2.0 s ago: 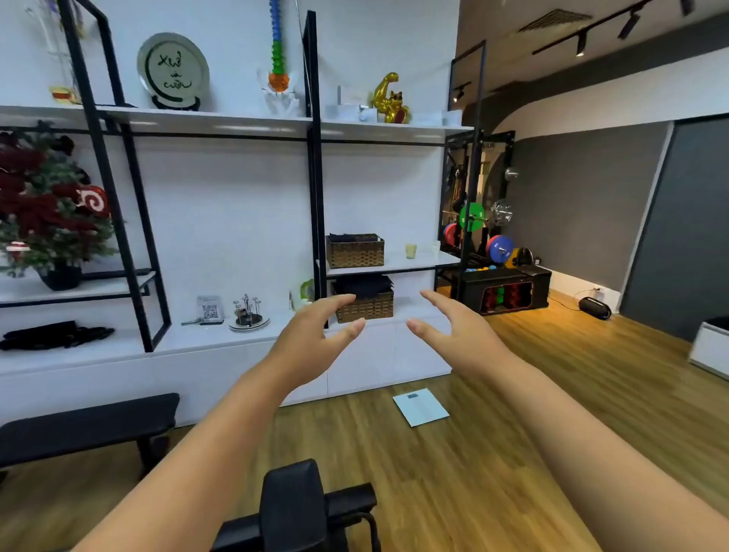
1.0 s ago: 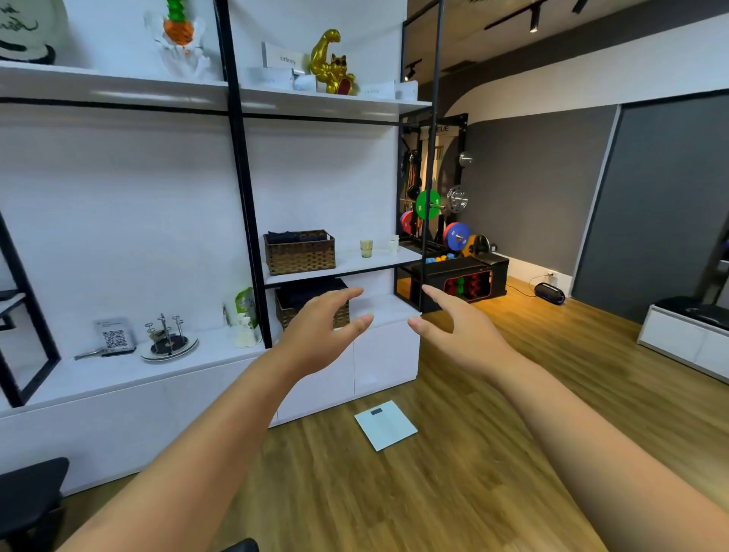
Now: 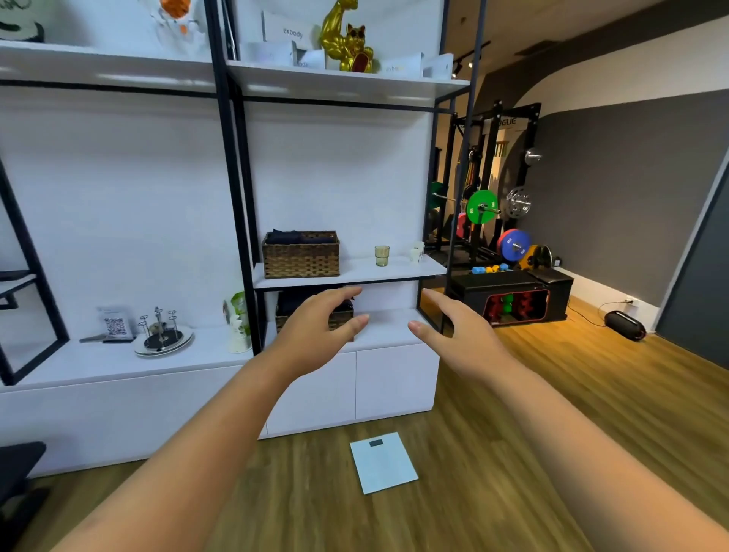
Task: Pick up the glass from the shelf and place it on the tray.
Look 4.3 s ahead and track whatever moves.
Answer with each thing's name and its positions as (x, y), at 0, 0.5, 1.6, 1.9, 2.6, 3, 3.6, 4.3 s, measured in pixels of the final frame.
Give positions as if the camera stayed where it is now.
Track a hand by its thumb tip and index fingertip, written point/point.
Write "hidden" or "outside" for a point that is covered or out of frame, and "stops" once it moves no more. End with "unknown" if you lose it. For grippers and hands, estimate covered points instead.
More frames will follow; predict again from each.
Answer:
olive-tinted ridged glass: (382, 255) (382, 255) (382, 255) (382, 255) (382, 255) (382, 255) (382, 254) (378, 237)
left hand: (365, 316)/(358, 286) (364, 270)/(361, 255) (391, 251)/(383, 240) (378, 236)/(376, 229) (367, 234)/(364, 228) (373, 245)/(368, 238) (372, 254)/(364, 248) (361, 243)/(355, 239)
right hand: (412, 320)/(425, 285) (397, 273)/(409, 254) (413, 247)/(417, 239) (400, 235)/(405, 228) (384, 235)/(390, 229) (384, 247)/(392, 237) (378, 256)/(384, 250) (373, 240)/(377, 234)

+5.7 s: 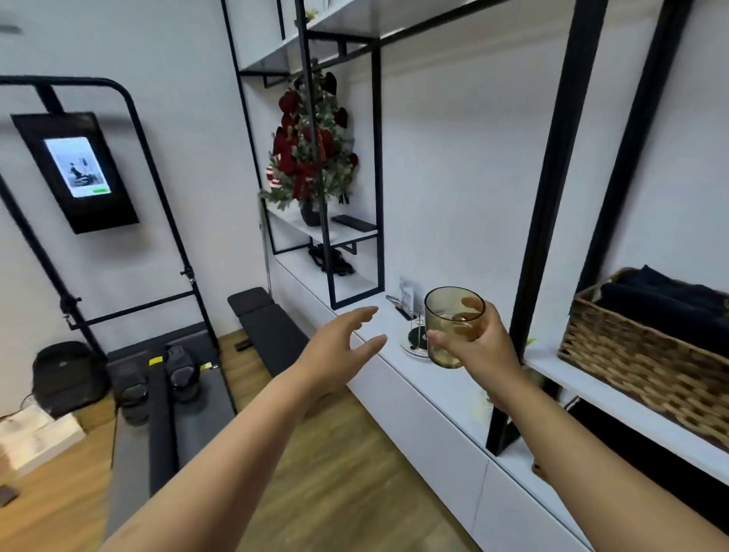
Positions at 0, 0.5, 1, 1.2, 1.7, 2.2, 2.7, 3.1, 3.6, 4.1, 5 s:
olive-tinted ridged glass: (453, 326) (397, 261) (388, 252) (384, 241) (384, 222) (414, 212) (436, 247) (440, 272) (442, 300) (439, 313) (436, 328)
left hand: (383, 333)/(373, 303) (370, 259)/(361, 248) (386, 249)/(373, 230) (389, 243)/(375, 217) (394, 225)/(386, 198) (422, 214)/(413, 191) (435, 248)/(433, 226) (420, 267)/(422, 253) (412, 300)/(420, 286) (420, 306)/(426, 297) (424, 309)/(429, 303)
right hand: (427, 333)/(456, 301) (383, 268)/(402, 248) (375, 256)/(390, 241) (373, 245)/(388, 232) (377, 230)/(393, 217) (437, 219)/(424, 226) (448, 249)/(438, 254) (445, 268)/(446, 271) (442, 296)/(455, 295) (433, 312)/(454, 306) (428, 330)/(440, 322)

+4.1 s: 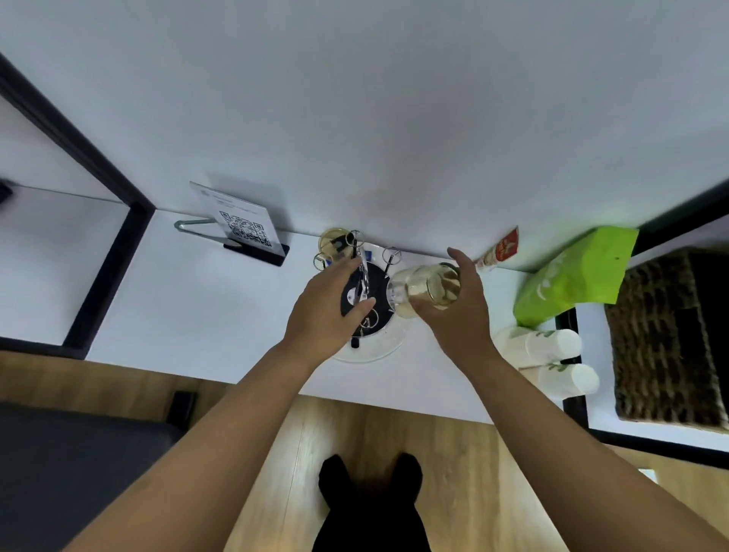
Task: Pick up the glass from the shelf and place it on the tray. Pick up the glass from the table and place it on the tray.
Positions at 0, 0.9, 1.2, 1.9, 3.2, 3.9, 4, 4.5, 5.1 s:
olive-tinted ridged glass: (424, 289) (397, 296) (395, 298) (400, 297) (403, 310) (403, 310) (403, 310) hidden hidden
left hand: (372, 299)/(357, 257) (367, 286)/(358, 255) (365, 286)/(358, 255) (347, 292)/(337, 258) unknown
right hand: (412, 300)/(448, 253) (390, 316)/(397, 278) (387, 317)/(397, 277) (395, 320)/(406, 270) unknown

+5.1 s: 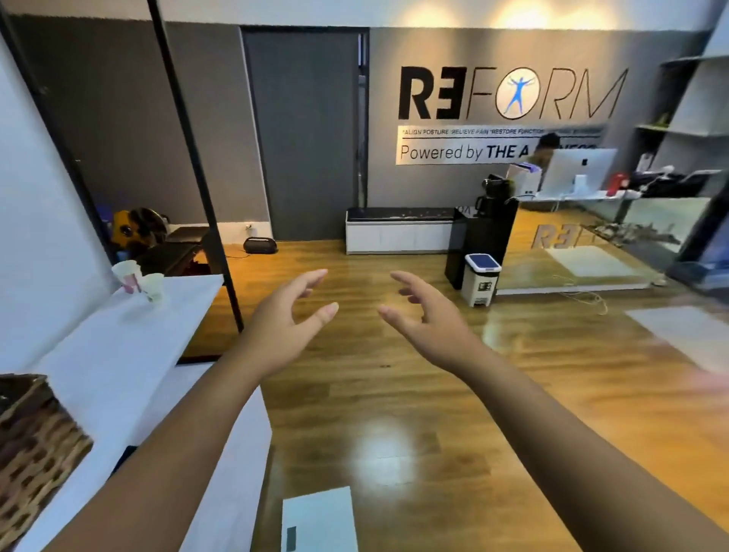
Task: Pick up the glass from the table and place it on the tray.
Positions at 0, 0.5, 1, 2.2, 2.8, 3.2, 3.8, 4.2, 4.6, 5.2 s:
left hand: (339, 301)/(332, 265) (479, 279)/(479, 250) (652, 249)/(653, 227) outside outside outside outside outside outside outside
right hand: (384, 305)/(396, 269) (522, 281)/(541, 255) (695, 253)/(714, 237) outside outside outside outside outside outside outside

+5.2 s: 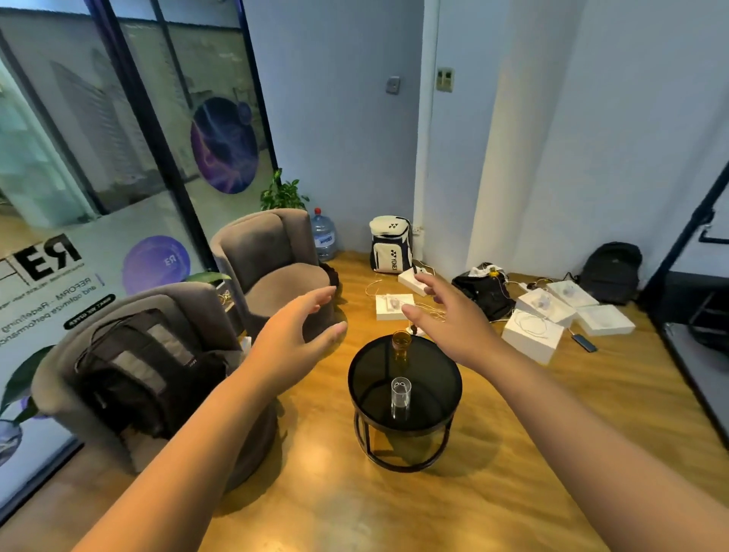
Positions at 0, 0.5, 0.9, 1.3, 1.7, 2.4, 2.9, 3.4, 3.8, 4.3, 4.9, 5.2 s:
clear glass with panda print: (401, 393) (401, 393) (401, 393) (401, 393) (401, 393) (401, 393) (402, 392) (430, 353) (475, 300) (566, 267) outside outside
left hand: (345, 324)/(337, 285) (375, 284)/(368, 255) (397, 289)/(392, 262) (395, 308)/(393, 287) (392, 339)/(396, 318) (395, 386)/(401, 365) (404, 393)/(406, 365) (430, 344)/(433, 329) (466, 290)/(477, 275) (531, 273)/(562, 238) (677, 262)/outside outside
right hand: (404, 300)/(414, 270) (411, 266)/(421, 246) (419, 282)/(435, 261) (404, 322)/(424, 303) (397, 356)/(421, 340) (392, 398)/(416, 388) (395, 392)/(411, 386) (419, 353)/(439, 348) (460, 296)/(487, 296) (545, 259)/(582, 250) outside outside

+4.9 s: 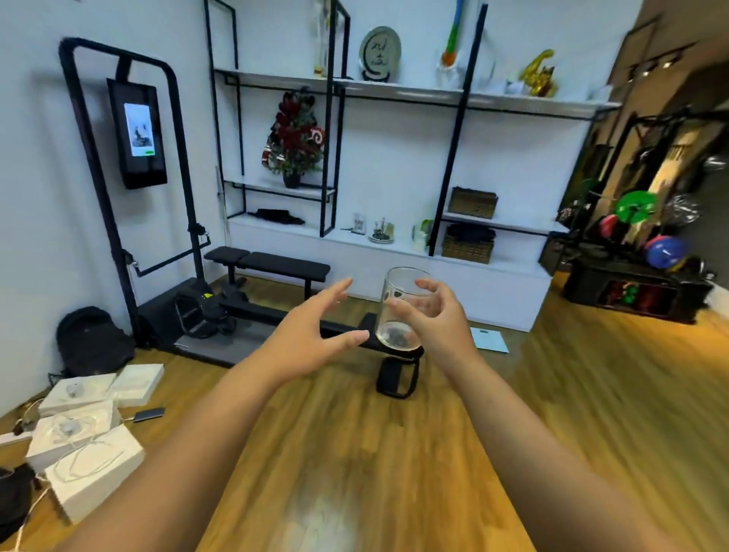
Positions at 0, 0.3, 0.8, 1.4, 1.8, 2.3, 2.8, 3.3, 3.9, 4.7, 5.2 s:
clear glass with panda print: (404, 308) (498, 299) (658, 284) outside (678, 210) (613, 204) (601, 203) (591, 202) (555, 190) (532, 188) (494, 185)
left hand: (368, 335)/(352, 274) (448, 310)/(445, 263) (585, 284)/(580, 237) (673, 249)/(670, 205) (626, 214)/(624, 180) (579, 212)/(576, 181) (589, 209)/(582, 186) (589, 208)/(583, 188) (555, 193)/(548, 178) (520, 186)/(517, 182) (479, 187)/(477, 184)
right hand: (390, 301)/(413, 281) (491, 282)/(513, 269) (652, 262)/(662, 254) outside (676, 193)/(680, 191) (607, 192)/(617, 191) (597, 194)/(603, 191) (587, 194)/(591, 192) (550, 189)/(555, 183) (529, 188)/(531, 183) (493, 186)/(491, 182)

